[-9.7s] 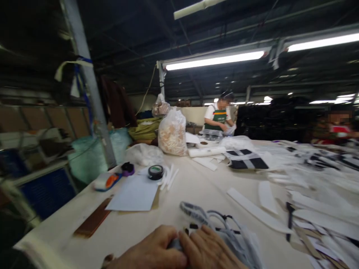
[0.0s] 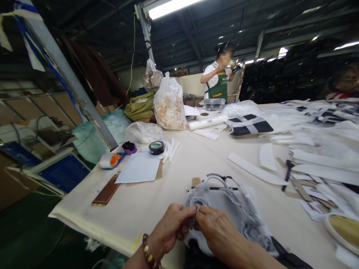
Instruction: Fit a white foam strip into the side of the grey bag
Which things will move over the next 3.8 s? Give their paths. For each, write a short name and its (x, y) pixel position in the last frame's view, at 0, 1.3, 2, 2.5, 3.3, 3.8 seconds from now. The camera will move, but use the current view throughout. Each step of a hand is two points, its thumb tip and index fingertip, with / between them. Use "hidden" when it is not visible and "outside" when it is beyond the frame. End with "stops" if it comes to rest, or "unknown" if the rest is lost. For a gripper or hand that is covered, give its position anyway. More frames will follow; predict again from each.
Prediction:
grey bag with black trim: (227, 223) (228, 226) (229, 231) (229, 235) (231, 235) (231, 232)
white foam strip: hidden (185, 220) (190, 203) (189, 215) (185, 226) (214, 249)
left hand: (199, 206)/(193, 216) (189, 213)/(187, 223) (191, 226)/(192, 208) (196, 241)/(192, 213) (199, 258)/(180, 229) outside/(207, 247)
right hand: (203, 225)/(195, 226) (208, 226)/(209, 230) (214, 235)/(212, 240) (214, 249)/(213, 255) (211, 251)/(213, 259) (211, 248)/(210, 262)

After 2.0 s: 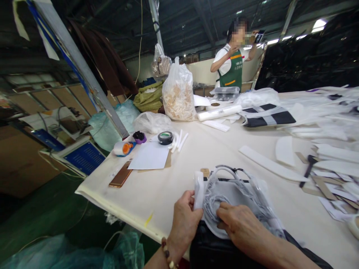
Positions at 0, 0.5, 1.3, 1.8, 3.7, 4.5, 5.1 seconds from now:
grey bag with black trim: (238, 220) (238, 223) (241, 224) (241, 221) (240, 228) (225, 218) (224, 219)
white foam strip: (199, 191) (198, 202) (194, 212) (222, 234) (206, 225) (202, 216) (201, 217)
left hand: (200, 211)/(200, 195) (205, 225)/(201, 201) (208, 240)/(189, 214) (211, 256)/(215, 232) outside/(198, 238) (193, 265)/(203, 253) (196, 264)/(201, 261)
right hand: (222, 222)/(220, 226) (222, 235)/(220, 240) (219, 236)/(221, 243) (219, 234)/(218, 245) (213, 238)/(208, 239) (212, 238)/(212, 247) (211, 238)/(214, 247)

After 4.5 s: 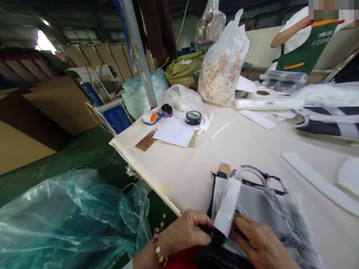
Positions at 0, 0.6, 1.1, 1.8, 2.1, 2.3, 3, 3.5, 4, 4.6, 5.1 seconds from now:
grey bag with black trim: (255, 220) (256, 221) (257, 220) (257, 219) (257, 219) (257, 219) (257, 220) (261, 222) (260, 221) (260, 224) (262, 227)
white foam strip: (227, 208) (228, 209) (234, 209) (232, 205) (234, 208) (230, 208) (220, 203) (219, 204) (212, 206) (212, 204) (218, 196)
left hand: (210, 246)/(222, 240) (216, 248)/(218, 246) (216, 240)/(234, 245) (218, 240)/(232, 231) (214, 242)/(236, 239) (215, 245)/(225, 243) (216, 242)/(227, 244) (208, 240)/(207, 241) (227, 260)/(217, 248) (223, 212)/(218, 218) (228, 219)/(226, 212)
right hand: (231, 230)/(229, 237) (231, 230)/(232, 238) (232, 229)/(232, 235) (235, 228)/(233, 233) (234, 228)/(234, 234) (233, 227)/(235, 235) (234, 227)/(242, 237) (232, 226)/(242, 238) (231, 224)/(241, 235) (231, 224)/(238, 234) (239, 227)/(237, 237)

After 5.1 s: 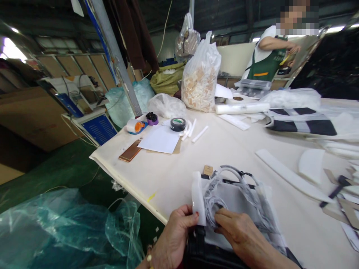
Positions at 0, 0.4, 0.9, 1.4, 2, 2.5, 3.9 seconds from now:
grey bag with black trim: (237, 220) (240, 220) (241, 219) (240, 217) (240, 216) stops
white foam strip: (197, 198) (204, 197) (204, 194) (205, 195) (204, 194) (207, 195) (213, 190)
left hand: (205, 218)/(205, 212) (210, 214)/(212, 207) (209, 210)/(210, 206) (208, 211)/(210, 205) (207, 210)/(207, 203) (214, 210)/(213, 206) (219, 214)/(214, 211)
right hand: (219, 225)/(218, 235) (230, 231)/(218, 237) (229, 232)/(217, 230) (215, 227)/(216, 231) (221, 229)/(212, 226) (220, 231)/(214, 230) (210, 204)/(210, 207)

